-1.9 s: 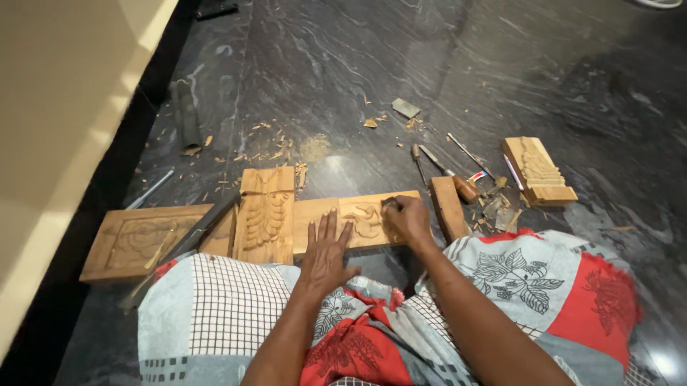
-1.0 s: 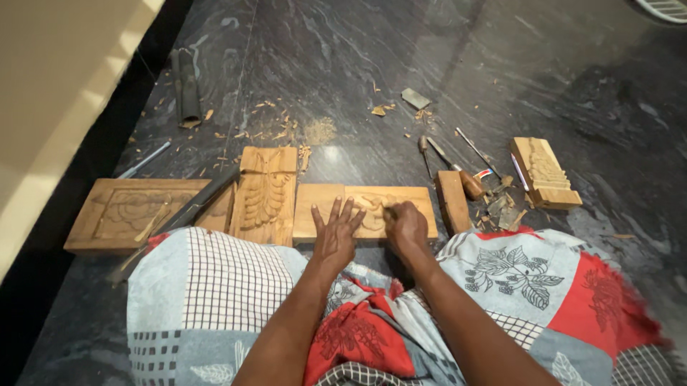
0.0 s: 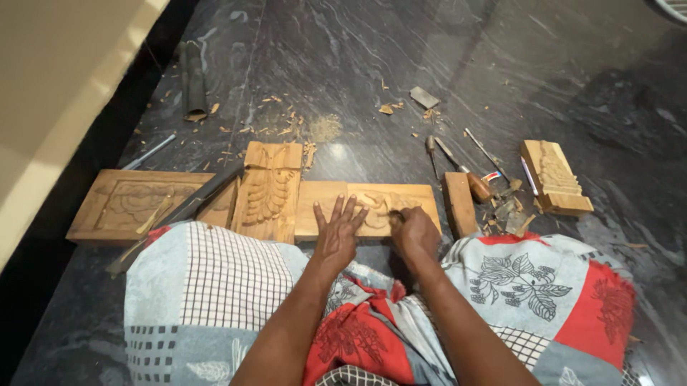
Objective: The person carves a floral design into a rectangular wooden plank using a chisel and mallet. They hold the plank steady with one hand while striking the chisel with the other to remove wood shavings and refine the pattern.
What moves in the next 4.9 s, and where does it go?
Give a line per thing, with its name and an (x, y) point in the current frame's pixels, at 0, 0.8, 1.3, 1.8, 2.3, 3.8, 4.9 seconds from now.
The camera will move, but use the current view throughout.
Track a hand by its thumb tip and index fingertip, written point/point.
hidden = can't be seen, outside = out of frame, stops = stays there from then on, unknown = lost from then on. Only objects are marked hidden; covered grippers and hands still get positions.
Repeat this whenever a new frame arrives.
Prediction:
small dark piece of sandpaper: (395, 217) (384, 210) (380, 195) (388, 202) (387, 213) stops
left hand: (346, 230)/(364, 207) (342, 228)/(361, 206) (343, 229)/(360, 207) (368, 249)/(360, 207) (377, 247)/(366, 186) (372, 249)/(365, 191) (372, 246)/(367, 192)
right hand: (387, 210)/(394, 214) (384, 208)/(385, 205) (381, 197)/(379, 195) (393, 203)/(395, 196) (387, 225)/(383, 213) stops

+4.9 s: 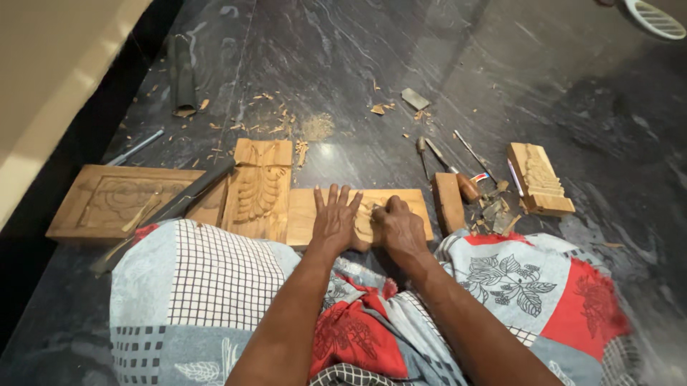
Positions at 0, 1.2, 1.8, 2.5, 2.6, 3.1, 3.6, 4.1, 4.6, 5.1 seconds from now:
small dark piece of sandpaper: (377, 210) (377, 208) (378, 209) (380, 207) (377, 205) (377, 206) (380, 210) (381, 211) (427, 194) (382, 220)
right hand: (374, 227)/(375, 219) (379, 216)/(385, 216) (374, 224)/(376, 216) (374, 217)/(378, 212) (376, 217)/(378, 211) (374, 219)/(377, 215) (375, 218)/(377, 213) (375, 224)/(378, 219) (428, 198)/(423, 202) (379, 227)/(380, 224)

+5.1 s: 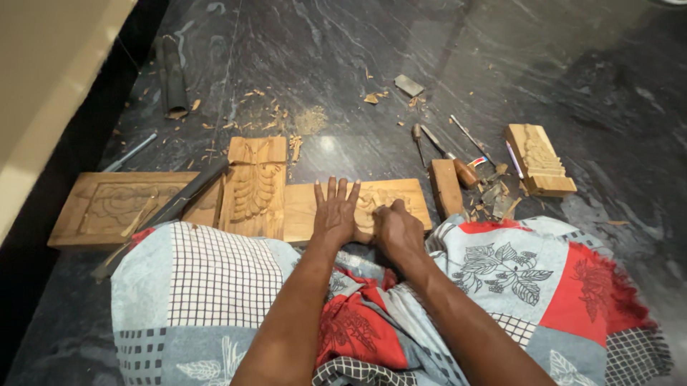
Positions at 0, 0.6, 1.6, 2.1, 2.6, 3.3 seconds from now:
small dark piece of sandpaper: (379, 212) (377, 195) (381, 192) (384, 200) (378, 190) (377, 188)
right hand: (375, 220)/(377, 217) (369, 199)/(378, 198) (380, 200)/(384, 198) (379, 206)/(382, 203) (377, 201)/(380, 200) (374, 201)/(378, 197)

